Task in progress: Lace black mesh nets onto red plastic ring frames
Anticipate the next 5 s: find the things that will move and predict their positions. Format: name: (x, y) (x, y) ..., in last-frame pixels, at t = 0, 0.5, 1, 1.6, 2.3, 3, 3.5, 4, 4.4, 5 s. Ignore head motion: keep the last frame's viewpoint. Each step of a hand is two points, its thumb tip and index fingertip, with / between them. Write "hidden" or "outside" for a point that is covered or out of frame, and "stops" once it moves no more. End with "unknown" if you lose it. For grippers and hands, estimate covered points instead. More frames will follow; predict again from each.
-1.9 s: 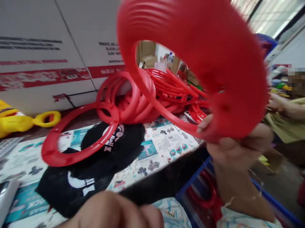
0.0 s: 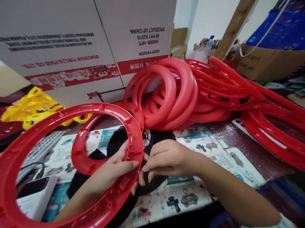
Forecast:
red plastic ring frame: (69, 166) (80, 160) (78, 157) (74, 167) (87, 149) (95, 150) (93, 159) (89, 164) (87, 165) (84, 163)
left hand: (143, 162)/(140, 137) (138, 188)/(143, 148) (150, 175)/(141, 148) (148, 177)/(147, 144) (148, 175)/(148, 147) (147, 166)/(144, 145) (148, 176)/(148, 148) (146, 178)/(147, 148) (147, 180)/(146, 147) (148, 161)/(146, 151)
right hand: (147, 172)/(143, 170) (144, 168)/(142, 167) (144, 165)/(140, 167) (142, 164)/(147, 166) (146, 167)/(150, 171) (142, 166)/(148, 167) (143, 164)/(146, 161) (146, 155)/(147, 157) (147, 151)/(146, 156) (144, 155)/(145, 155)

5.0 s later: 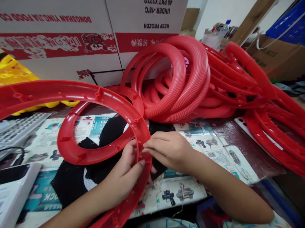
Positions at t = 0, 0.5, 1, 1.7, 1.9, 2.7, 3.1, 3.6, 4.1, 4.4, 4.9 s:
red plastic ring frame: (71, 155) (75, 154) (79, 153) (80, 155) (76, 155) (78, 155) (81, 153) (75, 162) (82, 161) (83, 161) (77, 166)
left hand: (147, 156)/(145, 145) (148, 163)/(148, 140) (153, 175)/(151, 152) (149, 160)/(148, 146) (149, 165)/(145, 143) (151, 176)/(152, 145) (148, 161)/(153, 145) (145, 166)/(151, 145) (152, 177)/(157, 154) (154, 172)/(148, 144) (150, 164)/(151, 145)
right hand: (144, 150)/(144, 149) (151, 144)/(147, 147) (148, 150)/(150, 155) (144, 154)/(149, 155) (144, 153)/(151, 153) (149, 149)/(151, 150) (145, 153)/(148, 151) (152, 151)/(155, 154) (150, 150)/(150, 154) (149, 152)/(147, 157) (150, 156)/(153, 158)

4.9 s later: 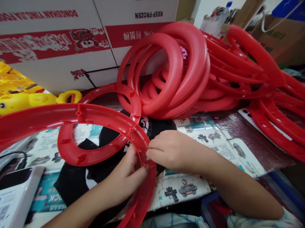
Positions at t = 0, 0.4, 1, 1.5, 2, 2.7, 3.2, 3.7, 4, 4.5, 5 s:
red plastic ring frame: (74, 168) (75, 169) (80, 173) (85, 172) (87, 170) (98, 164) (95, 167) (93, 170) (93, 168) (94, 167) (104, 161)
left hand: (150, 162)/(151, 142) (151, 171)/(157, 146) (153, 181)/(159, 152) (160, 182)/(161, 153) (152, 161)/(155, 149) (155, 177)/(162, 152) (155, 176)/(161, 153) (157, 172)/(165, 154) (156, 174)/(164, 156) (157, 168)/(164, 153) (157, 172)/(162, 161)
right hand: (150, 153)/(153, 156) (150, 152)/(156, 157) (150, 154)/(152, 157) (150, 151)/(151, 154) (151, 153)/(153, 156) (150, 156)/(151, 167) (149, 157)/(151, 163) (153, 151)/(152, 162) (152, 152)/(150, 162) (145, 164)/(152, 169) (154, 164)/(160, 171)

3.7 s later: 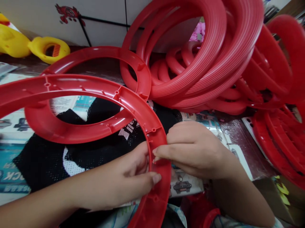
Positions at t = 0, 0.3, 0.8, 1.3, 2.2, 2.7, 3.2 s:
red plastic ring frame: (81, 155) (81, 153) (82, 151) (96, 144) (104, 142) (106, 141) (103, 145)
left hand: (167, 171)/(176, 150) (164, 172)/(173, 152) (165, 165)/(172, 148) (159, 167)/(165, 155) (160, 167)/(165, 157) (159, 166)/(166, 155) (157, 163)/(165, 153)
right hand: (167, 145)/(159, 157) (166, 147)/(156, 157) (153, 159)/(158, 165) (158, 159)/(165, 167) unknown

